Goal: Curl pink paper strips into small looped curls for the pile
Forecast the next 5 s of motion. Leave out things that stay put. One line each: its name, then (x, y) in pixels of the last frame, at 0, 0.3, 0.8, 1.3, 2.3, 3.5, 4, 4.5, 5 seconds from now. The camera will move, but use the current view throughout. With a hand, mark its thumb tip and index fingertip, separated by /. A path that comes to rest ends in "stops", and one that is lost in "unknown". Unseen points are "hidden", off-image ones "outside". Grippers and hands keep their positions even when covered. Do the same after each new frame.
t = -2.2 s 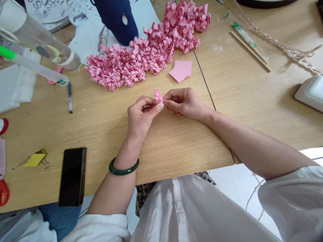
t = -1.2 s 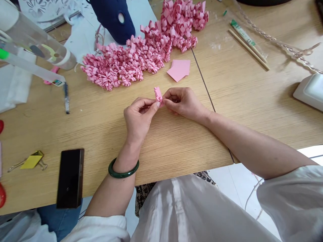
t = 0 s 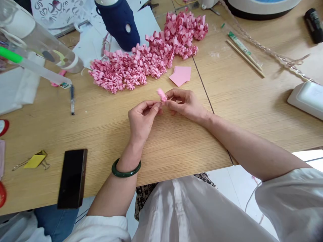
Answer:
pink paper piece cut into curled strips: (163, 96) (168, 95) (168, 96) (166, 97) (167, 96) (178, 102) (177, 99) (180, 99) (180, 99)
left hand: (163, 102)/(160, 104) (164, 102)/(162, 104) (156, 98)/(152, 92) (163, 102)/(157, 94) (159, 101)/(157, 98) (160, 99)/(163, 105) (163, 102)/(162, 105) (159, 98)/(160, 102) (164, 102)/(163, 107)
right hand: (159, 102)/(164, 102) (158, 101)/(166, 104) (158, 101)/(167, 106) (156, 106)/(165, 108) (158, 103)/(169, 107) (155, 104)/(162, 107) (160, 102)/(167, 105) stops

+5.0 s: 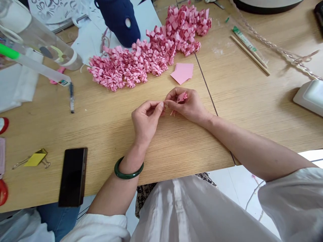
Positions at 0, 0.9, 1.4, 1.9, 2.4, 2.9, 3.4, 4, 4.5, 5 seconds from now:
pink paper piece cut into curled strips: (182, 97) (181, 94) (181, 95) (179, 99) (181, 97) (182, 95) (181, 97) (179, 99) (177, 98) (176, 100)

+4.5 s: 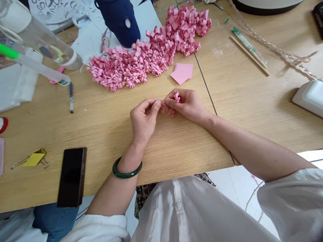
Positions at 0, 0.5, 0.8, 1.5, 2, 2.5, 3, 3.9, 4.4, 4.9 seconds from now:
pink paper piece cut into curled strips: (177, 98) (175, 100) (175, 100) (175, 94) (174, 98) (175, 99) (172, 98) (172, 96) (164, 96) (164, 94)
left hand: (163, 99)/(163, 103) (165, 103)/(163, 105) (164, 104)/(163, 107) (163, 100)/(165, 102) (163, 100)/(161, 107) (165, 101)/(159, 108) (163, 99)/(156, 109) (163, 100)/(164, 103) (161, 100)/(157, 103) (165, 99)/(157, 105)
right hand: (157, 99)/(167, 104) (158, 103)/(168, 106) (161, 103)/(168, 106) (160, 101)/(165, 103) (159, 104)/(165, 105) (163, 106)/(164, 106) (157, 106)/(164, 107) (159, 101)/(168, 104) (160, 102)/(164, 104) (158, 97)/(164, 103)

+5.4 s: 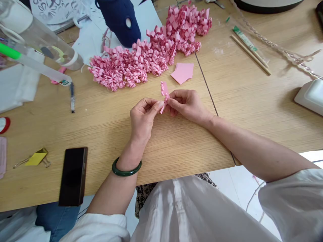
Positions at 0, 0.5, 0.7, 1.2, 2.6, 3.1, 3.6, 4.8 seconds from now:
left hand: (167, 101)/(159, 104) (165, 99)/(157, 105) (162, 96)/(156, 105) (161, 98)/(155, 107) (166, 101)/(161, 107) (168, 104)/(161, 108) (160, 97)/(162, 101) (164, 102)/(163, 104)

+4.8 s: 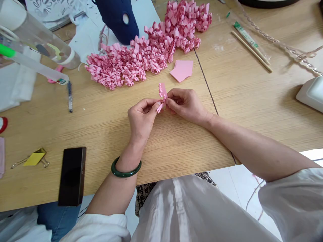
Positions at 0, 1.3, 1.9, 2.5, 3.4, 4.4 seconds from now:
right hand: (163, 100)/(165, 105) (160, 97)/(166, 103) (163, 99)/(165, 103) (164, 100)/(165, 105) (159, 99)/(164, 103) (159, 106)/(165, 106)

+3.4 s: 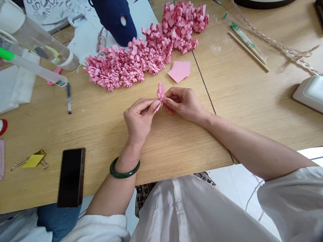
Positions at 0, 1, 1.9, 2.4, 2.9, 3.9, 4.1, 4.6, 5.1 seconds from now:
pink paper piece cut into curled strips: (161, 94) (162, 97) (160, 89) (156, 89) (156, 87) (154, 89) (153, 90) (151, 92) (151, 92)
left hand: (160, 101)/(162, 102) (165, 104)/(161, 103) (169, 107)/(155, 93) (152, 93)/(153, 97) (155, 93)/(158, 99) (155, 97)/(157, 99) (157, 99)/(158, 100) (158, 97)/(158, 100) (157, 100)/(157, 100)
right hand: (157, 99)/(162, 103) (157, 107)/(163, 106) (159, 96)/(166, 98) (150, 94)/(162, 99) (151, 93)/(161, 98) (151, 92)/(161, 97) (151, 92)/(161, 97) (150, 93)/(161, 98) (149, 94)/(161, 100)

